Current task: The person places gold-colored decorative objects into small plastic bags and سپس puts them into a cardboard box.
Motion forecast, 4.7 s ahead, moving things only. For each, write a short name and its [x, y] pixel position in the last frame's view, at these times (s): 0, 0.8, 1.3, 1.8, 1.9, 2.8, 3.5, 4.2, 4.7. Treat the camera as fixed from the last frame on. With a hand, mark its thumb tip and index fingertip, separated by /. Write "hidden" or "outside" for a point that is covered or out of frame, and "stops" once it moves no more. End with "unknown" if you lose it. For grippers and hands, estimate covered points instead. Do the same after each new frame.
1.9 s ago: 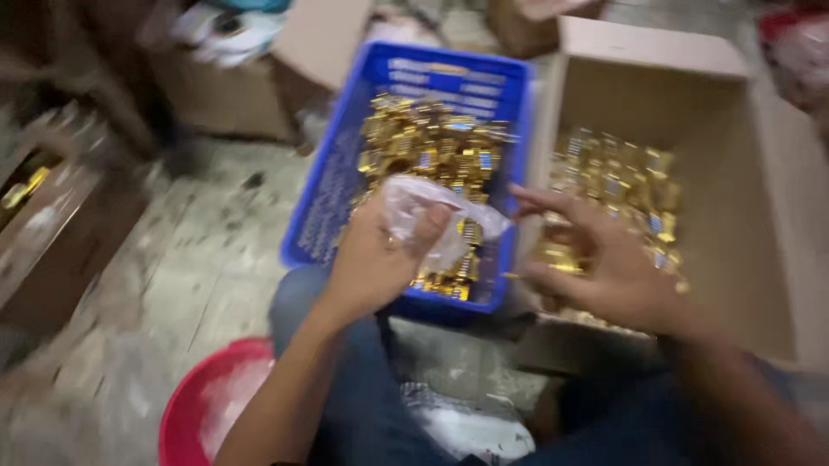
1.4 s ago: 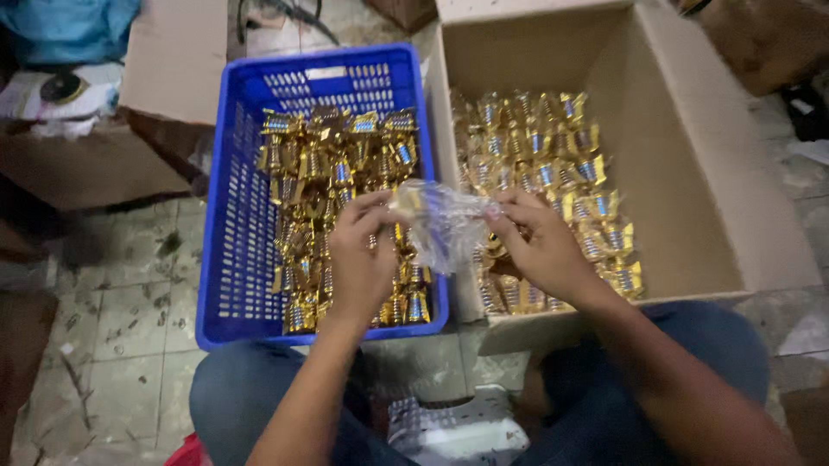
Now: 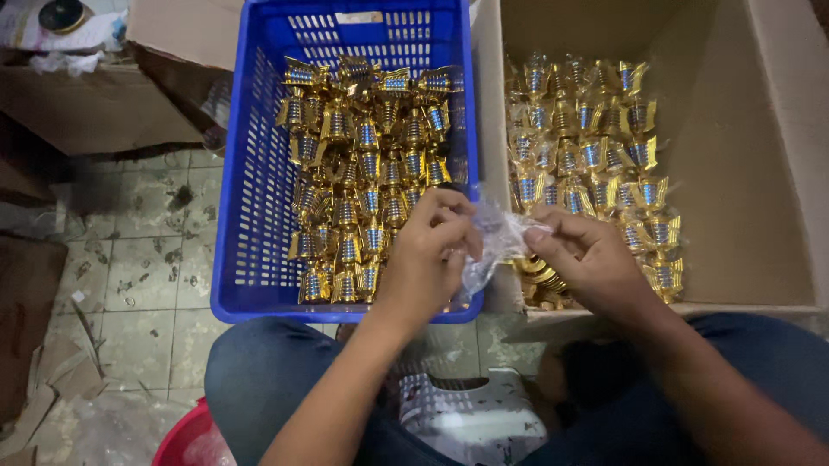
gold trophy-shaped ornament: [544, 276] [557, 259] [524, 244] [497, 221] [497, 222] [489, 237] [444, 198] [507, 258] [502, 286]
small clear plastic bag: [492, 242] [517, 220] [487, 197] [520, 228] [525, 230] [543, 248] [490, 203] [528, 226] [516, 262]
left hand: [463, 249]/[468, 258] [498, 269]/[519, 209] [495, 274]/[511, 202] [549, 318]/[571, 275] [554, 319]/[580, 276] [507, 288]/[503, 172] [456, 237]/[431, 153] [473, 204]/[489, 228] [459, 216]/[490, 238]
right hand: [529, 235]/[534, 256] [552, 287]/[556, 223] [506, 273]/[511, 214] [494, 232]/[494, 207] [491, 233]/[494, 202] [470, 252]/[495, 225] [634, 262]/[626, 258] [582, 182]/[531, 161] [563, 217]/[543, 215]

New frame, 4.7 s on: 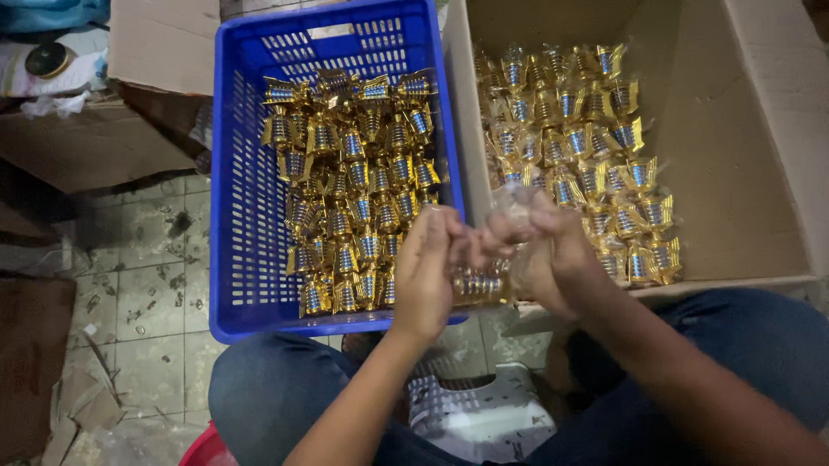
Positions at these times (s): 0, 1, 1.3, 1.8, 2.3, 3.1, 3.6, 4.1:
gold trophy-shaped ornament: [481, 285] [495, 312] [487, 314] [474, 293] [462, 274] [443, 232] [446, 273] [491, 177]
small clear plastic bag: [492, 259] [488, 306] [485, 307] [466, 248] [459, 260] [441, 228] [446, 266] [491, 181]
left hand: [430, 220]/[464, 238] [488, 277]/[466, 267] [502, 291]/[450, 285] [455, 248]/[441, 259] [466, 242]/[457, 239] [387, 199]/[389, 198] [409, 213]/[411, 211] [471, 235]/[470, 234]
right hand: [536, 210]/[517, 210] [485, 275]/[474, 265] [479, 265]/[474, 273] [453, 262]/[453, 241] [460, 238]/[462, 240] [482, 239]/[483, 246] [467, 306]/[451, 222] [477, 179]/[475, 163]

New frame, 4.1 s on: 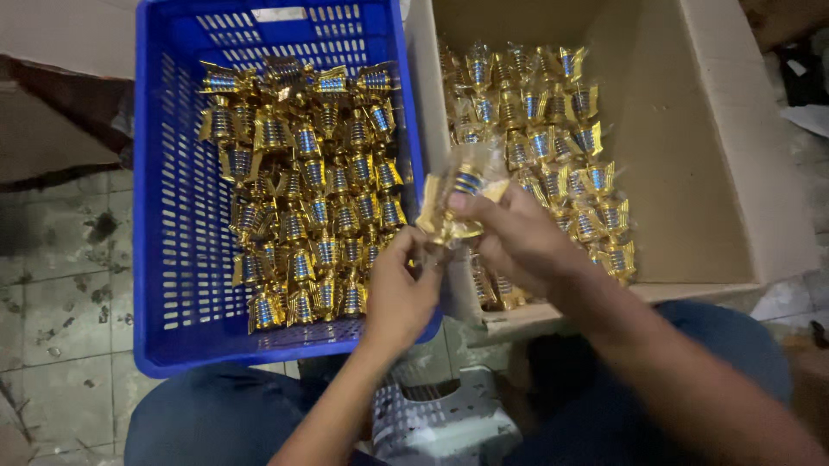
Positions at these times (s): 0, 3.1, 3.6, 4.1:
left hand: [439, 254]/[439, 253] [82, 445]/[78, 424] outside outside

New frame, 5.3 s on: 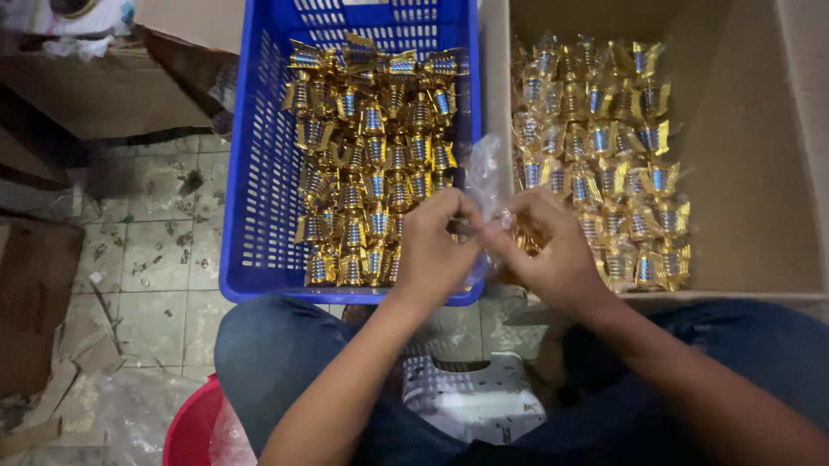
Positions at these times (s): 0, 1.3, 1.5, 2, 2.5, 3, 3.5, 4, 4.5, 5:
gold trophy-shaped ornament: [525, 234] [515, 209] [515, 199] [541, 166] [489, 168] [487, 198] [484, 222] [482, 221] [448, 186] [503, 226]
small clear plastic bag: [483, 194] [496, 174] [493, 167] [497, 158] [500, 169] [507, 192] [519, 224] [532, 221] [513, 156] [509, 197]
left hand: [492, 222]/[469, 229] [477, 254]/[510, 169] [477, 237]/[506, 184] [485, 221]/[514, 188] [498, 240]/[534, 185] [504, 235]/[534, 195] [497, 238]/[476, 194] [515, 256]/[503, 181] [478, 216]/[458, 154] [488, 202]/[479, 171]
right hand: [490, 232]/[506, 207] [482, 229]/[499, 187] [482, 216]/[510, 175] [512, 176]/[525, 157] [486, 205]/[506, 176] [476, 217]/[498, 168] [470, 240]/[485, 200] [497, 225]/[498, 189] [609, 163]/[612, 169] [553, 169]/[512, 187]

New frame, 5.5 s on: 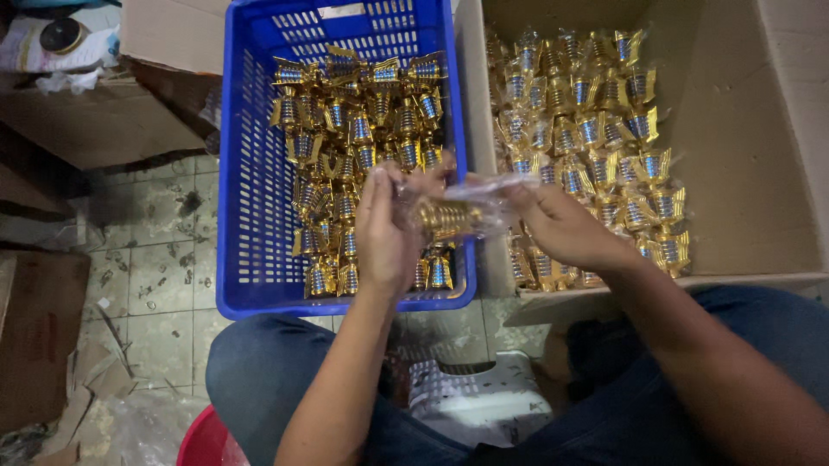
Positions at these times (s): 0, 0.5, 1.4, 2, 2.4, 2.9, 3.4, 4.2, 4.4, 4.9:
gold trophy-shaped ornament: [449, 217] [486, 259] [501, 274] [469, 254] [479, 243] [477, 240] [465, 249] [472, 249] [479, 249] [474, 243]
small clear plastic bag: [460, 207] [485, 250] [486, 257] [468, 240] [477, 235] [471, 229] [463, 240] stops
left hand: [376, 174]/[410, 181] [443, 188]/[475, 202] [489, 227]/[480, 224] [459, 207]/[449, 218] [472, 215]/[457, 213] [453, 209]/[447, 216] [457, 202]/[452, 213] [458, 211]/[455, 219] [465, 214]/[463, 219] [454, 204]/[446, 214]
right hand: [520, 177]/[486, 197] [520, 175]/[494, 186] [496, 228]/[480, 216] [471, 231]/[474, 193] [471, 212]/[456, 192] [469, 229]/[475, 203] [475, 217]/[463, 202] [481, 233]/[485, 201] [485, 226]/[488, 208] [480, 213]/[472, 205]

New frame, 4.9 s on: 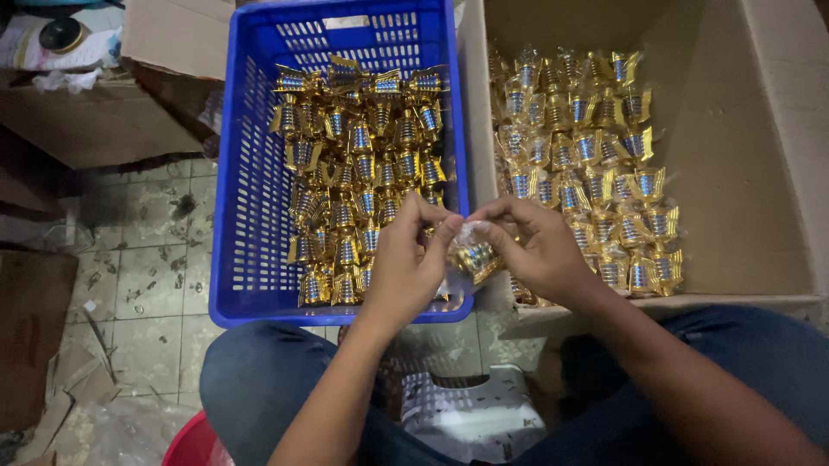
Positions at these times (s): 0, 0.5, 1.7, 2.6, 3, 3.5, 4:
gold trophy-shaped ornament: [475, 258] [484, 253] [521, 209] [527, 53] [512, 63] stops
small clear plastic bag: [470, 255] [477, 249] [520, 205] [528, 49] [513, 60] stops
left hand: [456, 218]/[448, 228] [468, 219]/[465, 226] [488, 238]/[484, 244] [529, 276]/[534, 264] [529, 279]/[536, 271] [530, 281]/[535, 269] [529, 275]/[534, 262]
right hand: [482, 227]/[474, 220] [477, 245]/[479, 215] [505, 199]/[506, 183] [528, 44]/[548, 37] [513, 59]/[529, 53] [516, 62]/[529, 54] [518, 62]/[535, 69]

